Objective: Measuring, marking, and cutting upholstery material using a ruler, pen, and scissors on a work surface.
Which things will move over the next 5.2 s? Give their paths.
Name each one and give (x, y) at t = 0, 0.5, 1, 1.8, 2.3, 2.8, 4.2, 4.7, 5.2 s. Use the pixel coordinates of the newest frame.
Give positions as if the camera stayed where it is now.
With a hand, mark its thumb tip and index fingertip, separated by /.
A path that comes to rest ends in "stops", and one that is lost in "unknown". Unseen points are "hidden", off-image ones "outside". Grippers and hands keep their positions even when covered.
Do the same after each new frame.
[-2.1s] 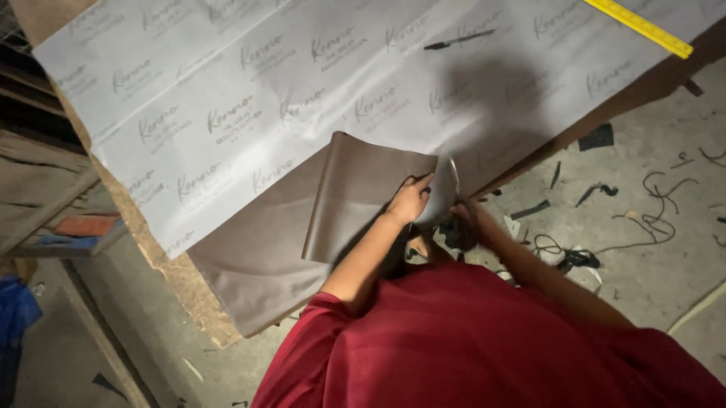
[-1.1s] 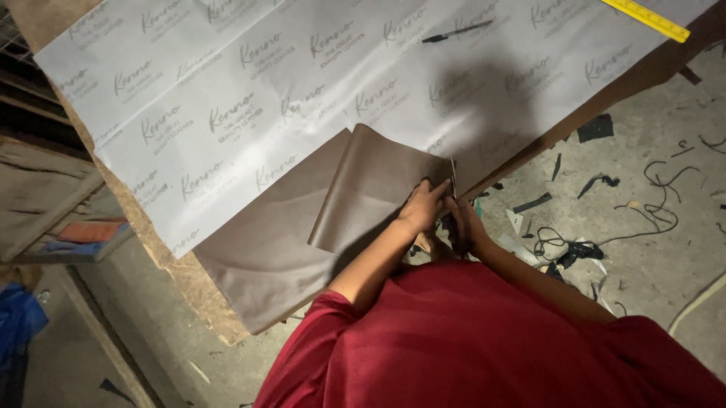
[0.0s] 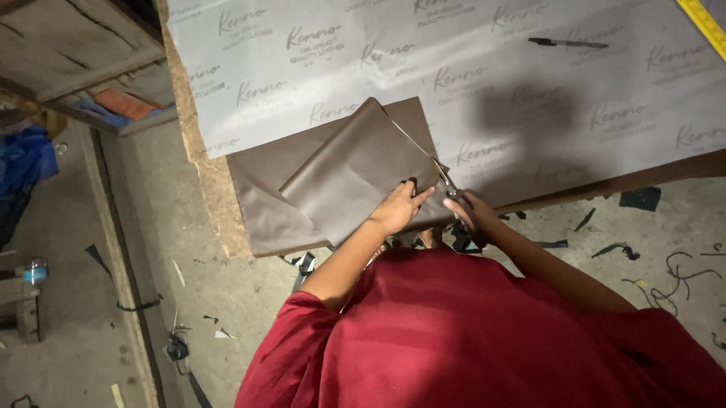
cut piece of brown leather: (357, 172) (358, 174) (356, 181) (373, 184) outside outside hidden hidden hidden
scissors with dark red handles: (451, 189) (450, 188) (444, 194) (449, 172) outside outside hidden hidden hidden
long yellow ruler: (703, 25) (703, 25) (703, 25) (703, 25) (703, 25) (703, 25) (686, 159) (696, 154) outside
left hand: (417, 206)/(434, 188) (416, 210)/(432, 194) (414, 217)/(429, 204) (414, 226)/(427, 208) (488, 178)/(504, 159) (523, 160)/(505, 135) (410, 183)/(406, 185) (426, 196)/(416, 191) (433, 196)/(416, 190)
right hand: (443, 200)/(450, 202) (442, 200)/(453, 206) (437, 203)/(451, 209) (438, 182)/(450, 164) outside outside unknown

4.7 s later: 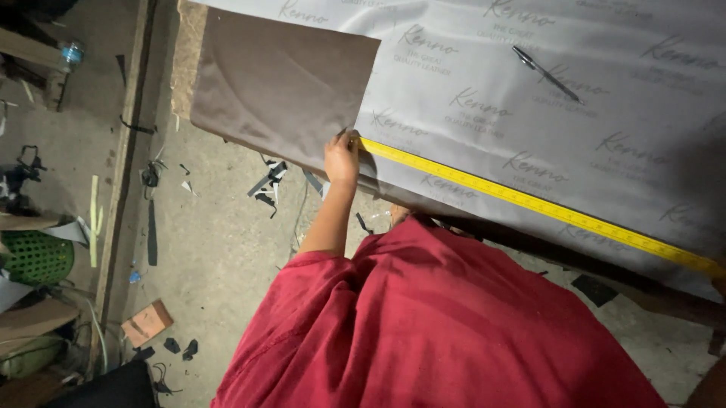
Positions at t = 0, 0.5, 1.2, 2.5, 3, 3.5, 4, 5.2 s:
black pen: (546, 74) (546, 74) (518, 61) hidden hidden hidden hidden hidden
long yellow ruler: (539, 206) (558, 194) (463, 119) outside (609, 190) (439, 243) (411, 250) (605, 304)
left hand: (358, 141)/(352, 132) (364, 146)/(352, 131) (355, 153)/(339, 135) (353, 150)/(336, 139) (349, 152)/(335, 144) (361, 140)/(348, 129) (360, 139)/(349, 131) (356, 142)/(345, 135)

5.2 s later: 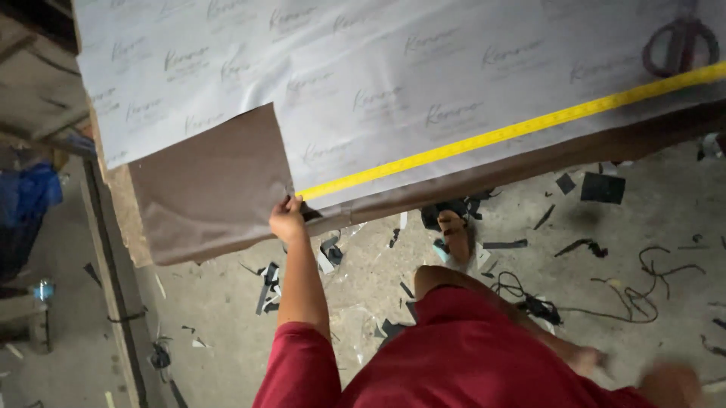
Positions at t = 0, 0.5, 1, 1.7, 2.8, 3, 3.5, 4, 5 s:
black pen: hidden hidden hidden (500, 118) outside outside outside outside outside
long yellow ruler: (516, 130) (527, 124) (534, 118) (538, 126) (548, 138) (547, 141) (542, 141) (546, 140) (563, 121)
right hand: (661, 375)/(676, 379) (653, 361)/(675, 379) (651, 145)/(665, 140) (477, 122)/(473, 117) (697, 63)/(692, 67) (691, 70)/(688, 78) (696, 64)/(687, 71) (717, 74)/(715, 92) (693, 79)/(690, 79)

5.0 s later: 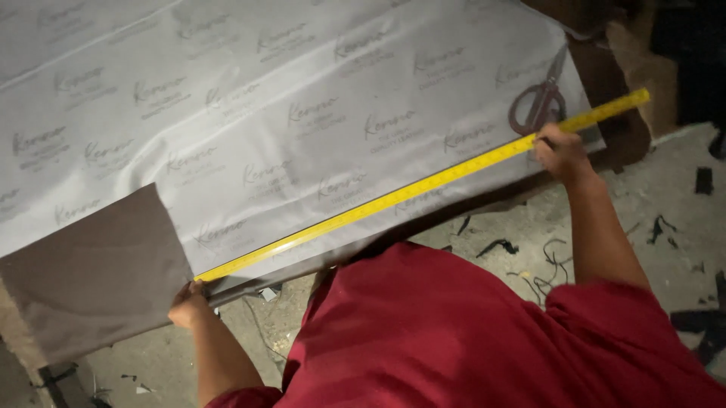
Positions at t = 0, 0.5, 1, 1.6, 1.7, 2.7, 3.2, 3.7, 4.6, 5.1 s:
black pen: (558, 139) hidden hidden (331, 135) (334, 131) (467, 130) (488, 106) (504, 93) (401, 163) (562, 340)
long yellow ruler: (429, 184) (357, 165) (329, 155) (367, 134) (370, 136) (377, 137) (387, 138) (387, 129) (451, 162) (509, 286)
left hand: (199, 279)/(191, 283) (171, 238)/(158, 238) (176, 219)/(159, 219) (178, 216)/(160, 216) (178, 218)/(160, 217) (178, 219)/(158, 218) (169, 219)/(149, 221) (173, 217)/(152, 221) (217, 181)/(198, 180) (444, 177)/(448, 153)

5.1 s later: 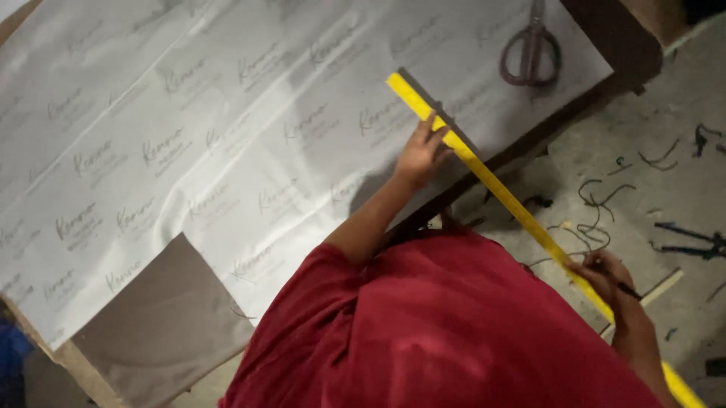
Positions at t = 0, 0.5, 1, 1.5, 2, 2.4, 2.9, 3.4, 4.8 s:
black pen: (616, 281) (593, 288) (585, 267) (569, 228) (496, 88) (486, 83) (474, 53) (427, 27) (414, 280)
long yellow ruler: (544, 240) (547, 255) (539, 239) (537, 239) (503, 196) (497, 186) (498, 183) (495, 170) (389, 282)
left hand: (448, 150)/(446, 125) (461, 137)/(451, 108) (461, 140)/(446, 105) (462, 143)/(444, 104) (460, 144)/(442, 109) (461, 145)/(442, 110) (463, 143)/(447, 108) (466, 137)/(461, 103) (336, 218)/(320, 195)
right hand: (564, 264)/(582, 264) (551, 272)/(566, 274) (545, 254)/(558, 260) (548, 220)/(545, 223) (464, 92)/(466, 92) (454, 87)/(457, 89) (452, 59)/(453, 59) (414, 34)/(415, 37) (398, 279)/(404, 275)

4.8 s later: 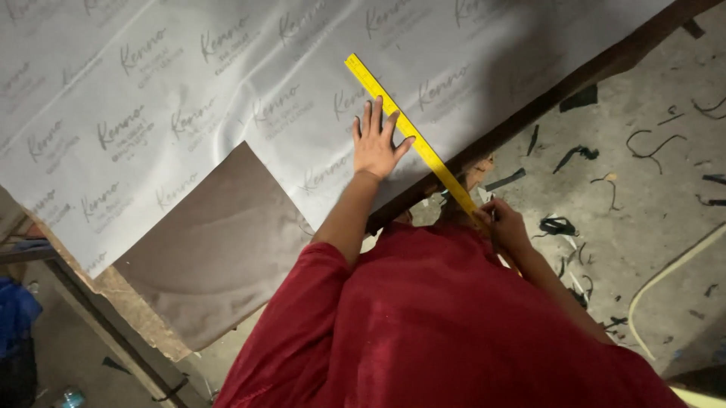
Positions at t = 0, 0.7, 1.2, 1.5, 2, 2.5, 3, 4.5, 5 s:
black pen: (493, 211) (526, 186) (428, 74) (430, 72) (387, 7) (387, 12) (589, 260) outside outside
long yellow ruler: (471, 210) (470, 213) (458, 201) (454, 192) (448, 175) (448, 175) (507, 208) (408, 103) (408, 110)
left hand: (414, 138)/(397, 111) (414, 138)/(397, 107) (413, 139)/(389, 105) (416, 139)/(390, 104) (416, 138)/(393, 102) (416, 134)/(396, 96) (414, 127)/(389, 102) (381, 123)/(353, 132) (387, 126)/(336, 148)
right hand: (475, 210)/(480, 207) (491, 174)/(487, 164) (400, 84)/(401, 85) (399, 85)/(402, 87) (362, 25)/(364, 24) (370, 21)/(367, 19) (561, 260)/(580, 236) outside outside

